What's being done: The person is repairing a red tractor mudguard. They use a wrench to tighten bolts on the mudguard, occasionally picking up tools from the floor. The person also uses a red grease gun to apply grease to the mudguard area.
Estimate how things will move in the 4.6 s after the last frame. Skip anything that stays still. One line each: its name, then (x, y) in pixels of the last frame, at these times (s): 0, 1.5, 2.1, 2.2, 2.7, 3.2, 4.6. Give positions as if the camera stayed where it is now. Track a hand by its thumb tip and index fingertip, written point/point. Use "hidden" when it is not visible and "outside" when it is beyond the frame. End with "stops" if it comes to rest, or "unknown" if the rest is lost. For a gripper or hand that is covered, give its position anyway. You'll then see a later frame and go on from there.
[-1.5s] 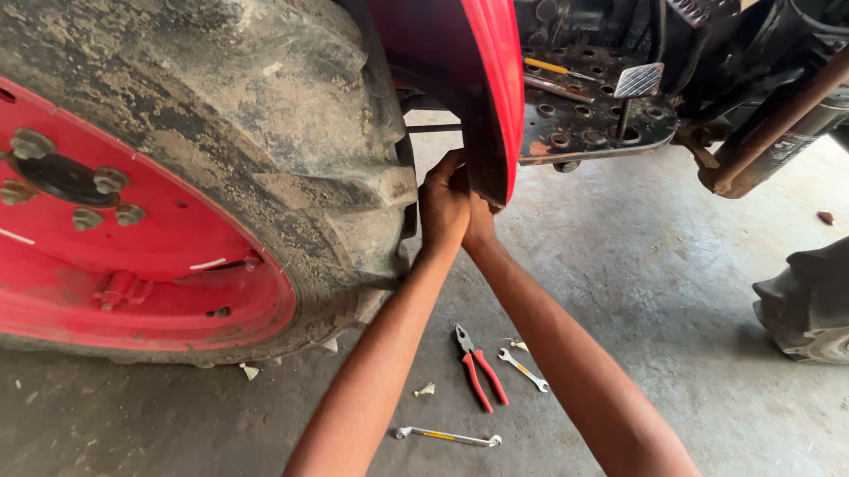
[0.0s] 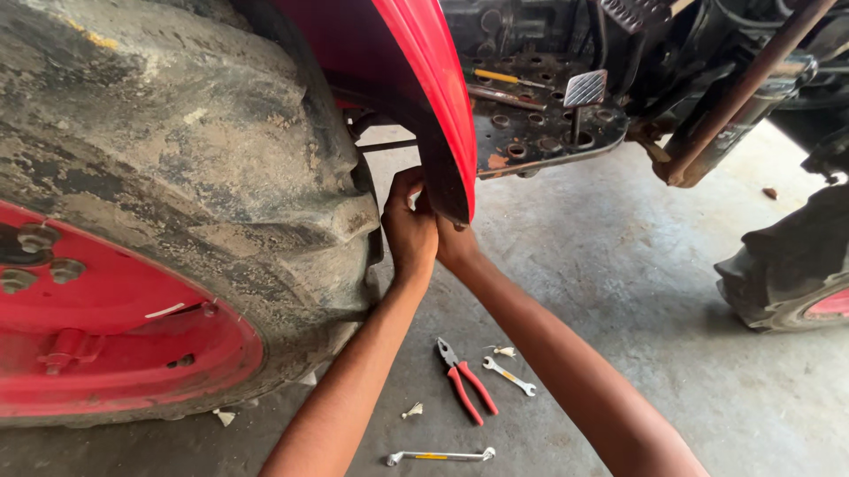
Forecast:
right hand: (418, 218)/(419, 197) (444, 250)/(448, 234) (427, 232)/(428, 208) (444, 238)/(445, 228) (415, 208)/(417, 192) (437, 242)/(439, 258) (413, 228)/(420, 205)

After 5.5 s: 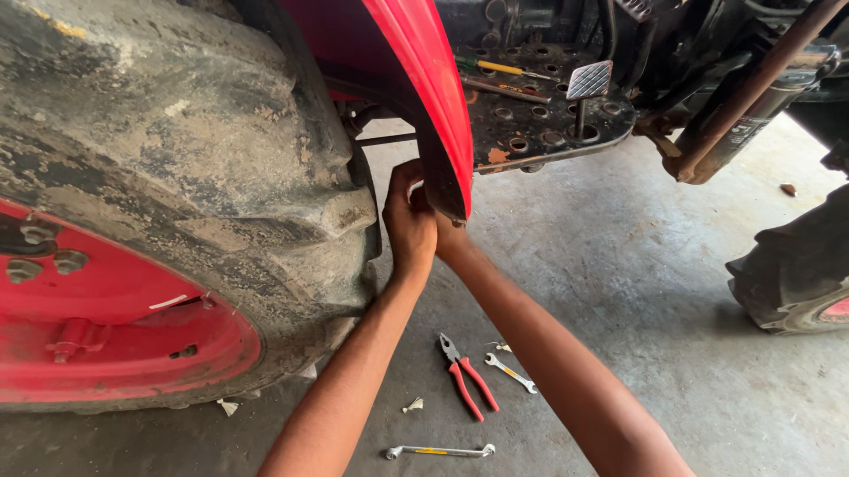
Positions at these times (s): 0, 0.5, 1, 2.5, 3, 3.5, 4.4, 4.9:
silver ring wrench with yellow band: hidden (443, 269) (436, 255) hidden (458, 266) (453, 265) (449, 298) (432, 314)
right hand: (409, 215)/(414, 195) (437, 251)/(440, 248) (431, 259)/(439, 222) (405, 214)/(409, 193) (440, 232)/(447, 248) (439, 250)/(436, 229) (439, 305)/(430, 295) (422, 321)/(417, 305)

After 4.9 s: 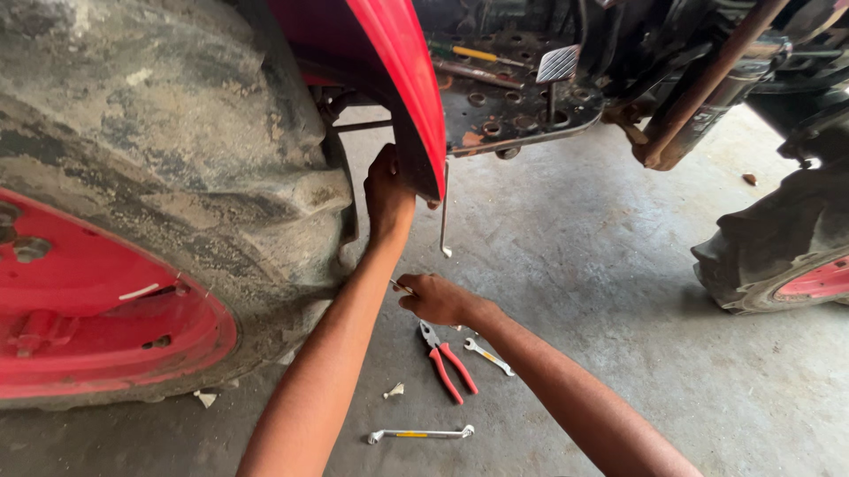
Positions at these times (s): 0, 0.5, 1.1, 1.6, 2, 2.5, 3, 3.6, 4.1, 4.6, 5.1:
silver ring wrench with yellow band: (413, 295) (402, 257) (408, 275) (409, 281) (413, 281) hidden hidden hidden (415, 326) stops
left hand: (411, 157)/(409, 162) (412, 157)/(414, 165) (421, 160)/(411, 163) (416, 165)/(414, 159) (415, 167)/(414, 162) (410, 178)/(410, 167) (412, 155)/(403, 143) (415, 154)/(414, 149) (415, 157)/(416, 167) (398, 144)/(406, 130) (398, 148)/(407, 140)
right hand: (403, 302)/(398, 287) (397, 269)/(393, 266) (413, 285)/(406, 276) (415, 293)/(408, 285) (421, 292)/(415, 287) (414, 290)/(416, 289) (405, 281)/(404, 272) (413, 292)/(420, 291) (415, 315)/(422, 312) (410, 320)/(406, 315) (142, 406)/(94, 368)

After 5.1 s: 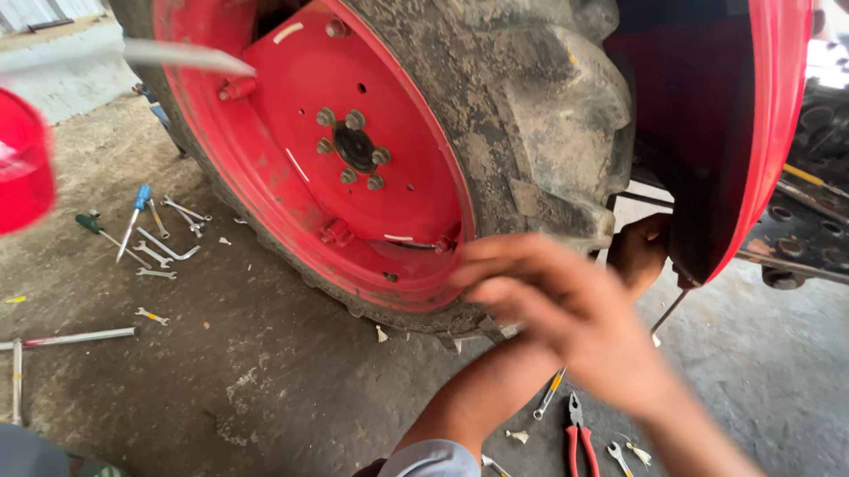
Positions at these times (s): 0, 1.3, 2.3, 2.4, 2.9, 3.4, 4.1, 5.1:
red grease gun can with long spout: (16, 162) outside outside outside outside outside (572, 351) (512, 321)
left hand: (660, 223)/(674, 221) (662, 218)/(680, 226) (662, 219)/(676, 220) (669, 222)/(672, 230) (683, 242)/(682, 237) (674, 240)/(679, 234) (666, 254)/(654, 241) (687, 261)/(702, 268)
right hand: (496, 295)/(473, 259) (811, 467)/outside outside outside outside outside (644, 366)/(625, 366) (608, 344)/(588, 339)

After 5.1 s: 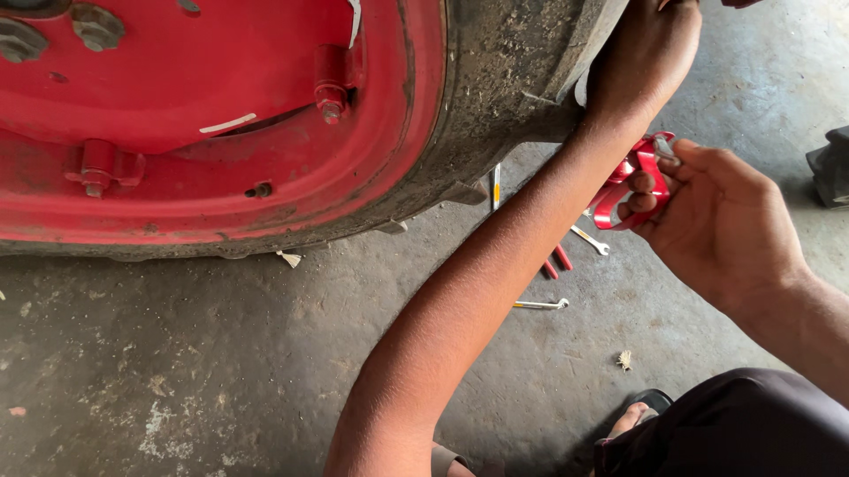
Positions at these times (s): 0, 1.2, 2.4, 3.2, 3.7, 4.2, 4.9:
red grease gun can with long spout: (626, 175) (636, 174) (666, 158) (626, 193) (640, 288) (621, 204) (611, 177)
left hand: outside/(682, 2) (664, 5)/outside (664, 8)/outside (655, 57)/(638, 37) outside outside outside
right hand: (685, 143)/(648, 149) (682, 141)/(659, 154) (689, 145)/(661, 160) (650, 183)/(630, 193) (658, 288)/(647, 289) (627, 206)/(613, 213) (599, 176)/(590, 177)

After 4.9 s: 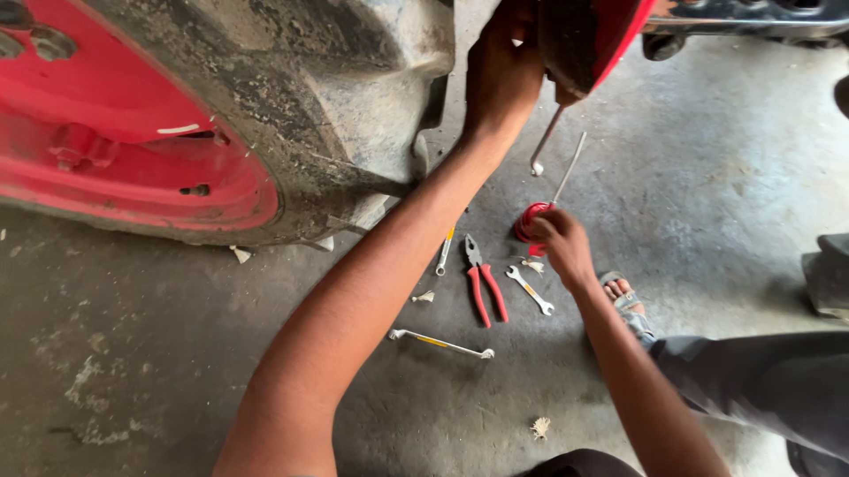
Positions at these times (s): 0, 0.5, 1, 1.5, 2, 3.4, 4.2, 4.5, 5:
left hand: (543, 38)/(544, 12) (535, 33)/(532, 30) (533, 39)/(540, 18) (538, 29)/(551, 5) (547, 33)/(552, 19) (552, 17)/(550, 18) (550, 22)/(536, 29) (539, 41)/(535, 42) (532, 33)/(526, 40)
right hand: (540, 221)/(536, 221) (527, 175)/(526, 169) (555, 126)/(544, 126) (598, 50)/(579, 40) (618, 24)/(593, 22) (614, 26)/(585, 23) (604, 98)/(587, 93) (548, 160)/(540, 162) (449, 290)/(444, 280)

